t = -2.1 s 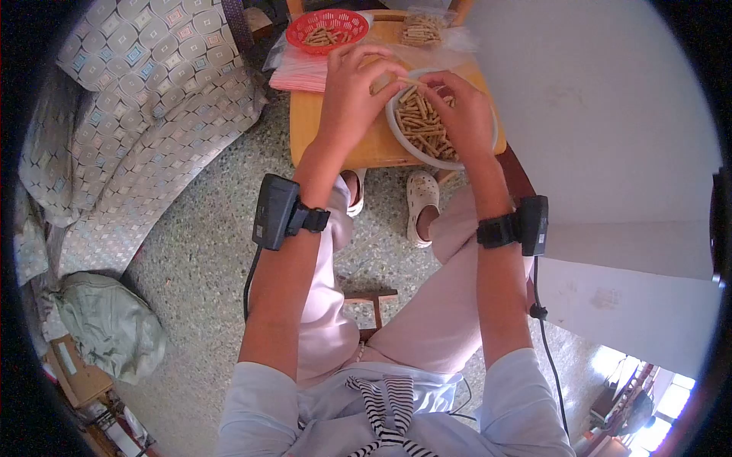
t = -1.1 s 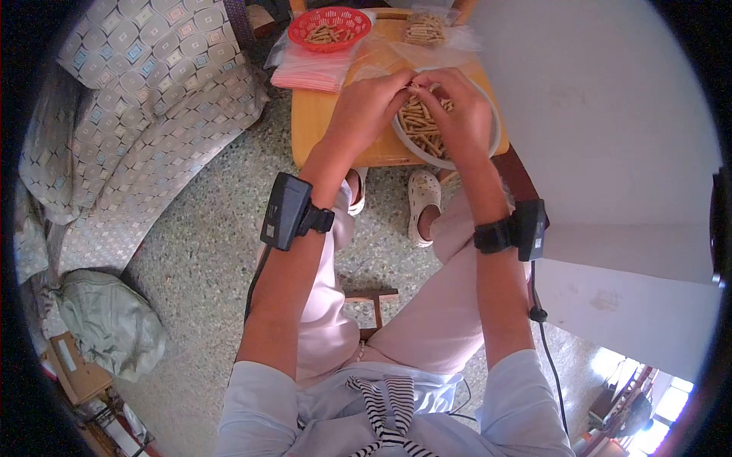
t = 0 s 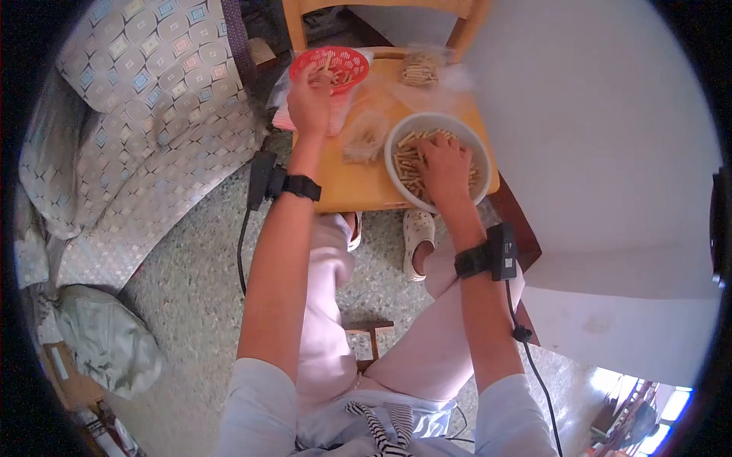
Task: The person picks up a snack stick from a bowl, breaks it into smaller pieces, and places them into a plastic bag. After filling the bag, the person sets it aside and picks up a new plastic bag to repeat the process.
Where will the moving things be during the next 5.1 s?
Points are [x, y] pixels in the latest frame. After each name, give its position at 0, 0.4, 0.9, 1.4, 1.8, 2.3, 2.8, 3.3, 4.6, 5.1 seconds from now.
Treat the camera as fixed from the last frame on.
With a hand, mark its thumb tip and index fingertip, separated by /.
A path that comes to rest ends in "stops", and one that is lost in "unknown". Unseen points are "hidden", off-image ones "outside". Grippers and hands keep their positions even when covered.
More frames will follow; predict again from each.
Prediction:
tan snack stick: hidden hidden [409, 128] [405, 126] [406, 123] [378, 117] hidden hidden hidden hidden
tan snack stick: hidden hidden hidden hidden hidden hidden hidden hidden [402, 134] [355, 113]
left hand: [329, 72]/[322, 65] [369, 95]/[364, 77] [403, 140]/[400, 119] [398, 135]/[397, 121] [397, 133]/[397, 120] [392, 127]/[389, 113] [364, 128]/[365, 117] [366, 130]/[365, 120] [401, 140]/[396, 125] [370, 117]/[363, 108]
right hand: [421, 164]/[417, 146] [429, 151]/[424, 142] [413, 136]/[419, 126] [409, 137]/[413, 127] [412, 132]/[421, 128] [405, 137]/[409, 132] [415, 161]/[421, 135] [430, 150]/[428, 141] [411, 142]/[414, 125] [424, 164]/[422, 147]

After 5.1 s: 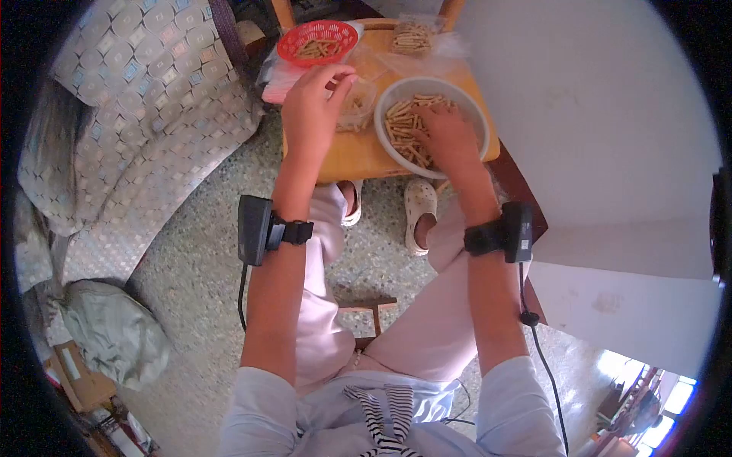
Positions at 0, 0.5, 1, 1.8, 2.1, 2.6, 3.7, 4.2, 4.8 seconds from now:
tan snack stick: hidden hidden hidden hidden [409, 108] [399, 95] [388, 87] hidden hidden
left hand: [356, 82]/[348, 73] [356, 95]/[351, 87] [349, 101]/[354, 88] [366, 106]/[370, 97] [373, 106]/[375, 92] [392, 107]/[389, 90] [385, 91]/[380, 80] [348, 98]/[347, 87] [355, 111]/[354, 99]
right hand: [418, 131]/[415, 113] [407, 128]/[417, 116] [406, 135]/[403, 122] [406, 130]/[399, 117] [405, 113]/[409, 103] [403, 101]/[407, 94] [402, 101]/[412, 95] [401, 119]/[404, 117] [412, 118]/[408, 112]

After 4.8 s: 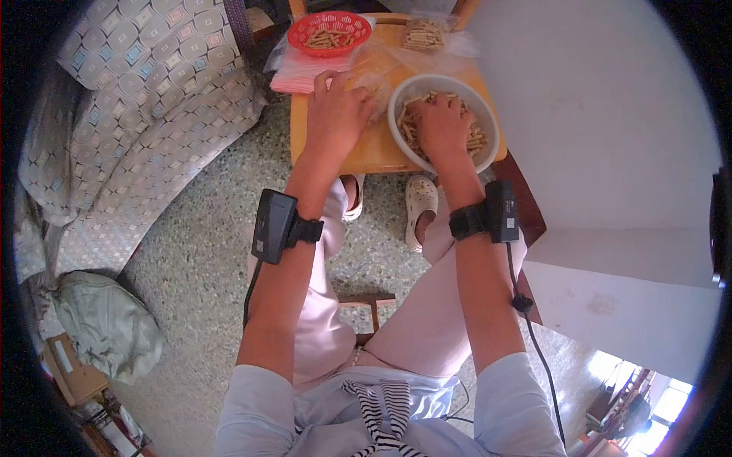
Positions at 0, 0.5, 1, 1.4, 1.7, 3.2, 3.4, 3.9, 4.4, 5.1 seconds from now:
left hand: [367, 105]/[365, 93] [369, 103]/[373, 95] [374, 103]/[373, 95] [390, 104]/[393, 86] [394, 103]/[396, 88] [362, 94]/[355, 88] [360, 91]/[355, 84] [356, 96]/[352, 88] [350, 99]/[353, 91] [338, 89]/[340, 80]
right hand: [423, 115]/[418, 109] [414, 117]/[418, 114] [423, 115]/[421, 110] [418, 103]/[423, 102] [394, 102]/[401, 90] [420, 120]/[422, 109] [422, 121]/[420, 112] [421, 99]/[426, 98] [420, 95]/[418, 91] [399, 86]/[398, 77]

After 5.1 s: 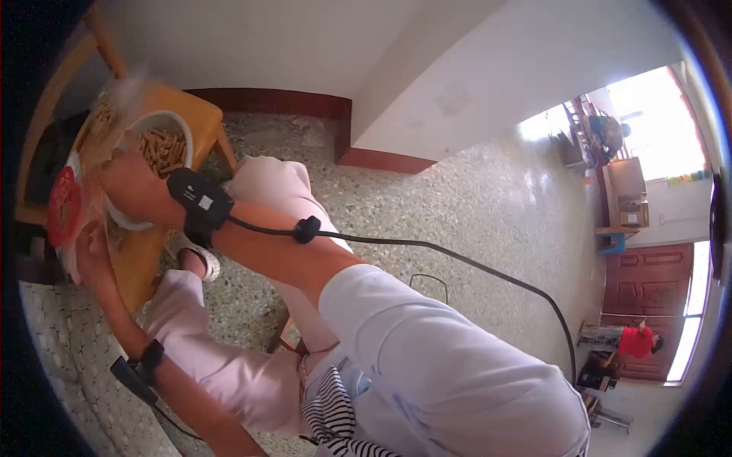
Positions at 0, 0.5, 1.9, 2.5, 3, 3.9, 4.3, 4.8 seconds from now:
tan snack stick: hidden hidden hidden [101, 198] [91, 206] [83, 205] hidden hidden
left hand: [97, 232]/[93, 225] [86, 226]/[80, 216] [97, 238]/[92, 236] [102, 220]/[86, 205] [92, 219]/[82, 214] [86, 211]/[81, 210] [55, 216]/[49, 210] [90, 235]/[84, 223]
right hand: [109, 186]/[103, 182] [91, 220]/[88, 208] [151, 185]/[138, 183] [105, 191]/[105, 183] [101, 196]/[97, 183] [112, 191]/[106, 177] [148, 188]/[136, 177] [147, 181]/[135, 180]

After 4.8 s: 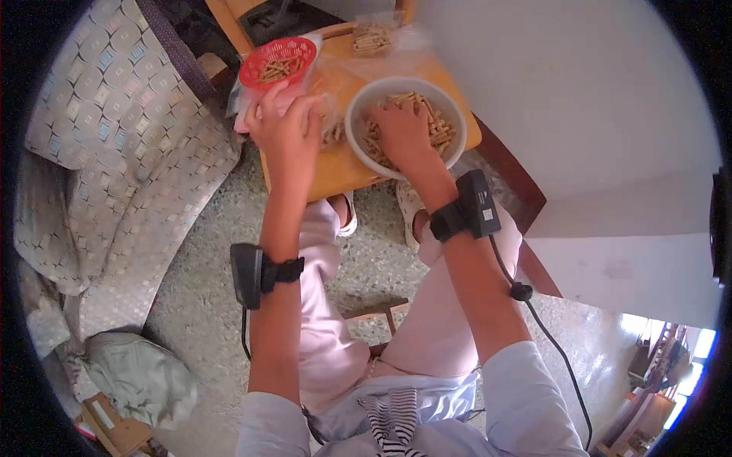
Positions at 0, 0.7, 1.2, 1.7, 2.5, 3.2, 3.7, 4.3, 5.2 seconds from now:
tan snack stick: hidden hidden hidden hidden hidden [357, 102] [349, 99] [358, 102] [302, 98]
left hand: [309, 115]/[314, 102] [334, 115]/[338, 108] [334, 114]/[338, 105] [351, 112]/[347, 98] [315, 101]/[309, 90] [345, 114]/[344, 94] [345, 107]/[335, 94] [357, 110]/[348, 96] [297, 88]/[290, 81]
right hand: [385, 128]/[372, 115] [380, 126]/[383, 109] [377, 118]/[381, 111] [352, 105]/[360, 96] [371, 125]/[371, 111] [354, 112]/[360, 98] [359, 106]/[362, 94] [358, 110]/[358, 96] [379, 123]/[378, 110]

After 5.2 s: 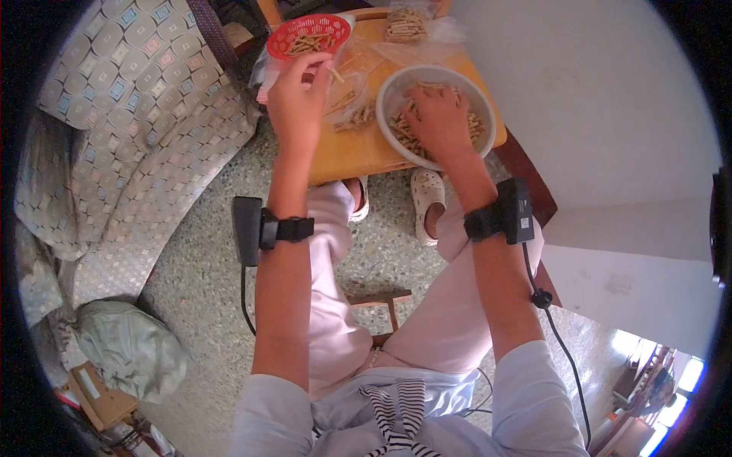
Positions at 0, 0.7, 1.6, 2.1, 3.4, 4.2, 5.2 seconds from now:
tan snack stick: hidden hidden [390, 88] [383, 80] [364, 94] hidden hidden
tan snack stick: hidden hidden hidden hidden hidden [400, 128] [399, 81]
left hand: [332, 63]/[326, 55] [352, 85]/[348, 77] [385, 99]/[382, 79] [382, 88]/[377, 73] [351, 79]/[347, 64] [363, 97]/[354, 87] [388, 90]/[388, 78]
right hand: [409, 110]/[408, 97] [414, 115]/[407, 105] [392, 95]/[392, 82] [397, 85]/[402, 79] [411, 120]/[409, 116] [404, 128]/[406, 121] [400, 89]/[405, 80]

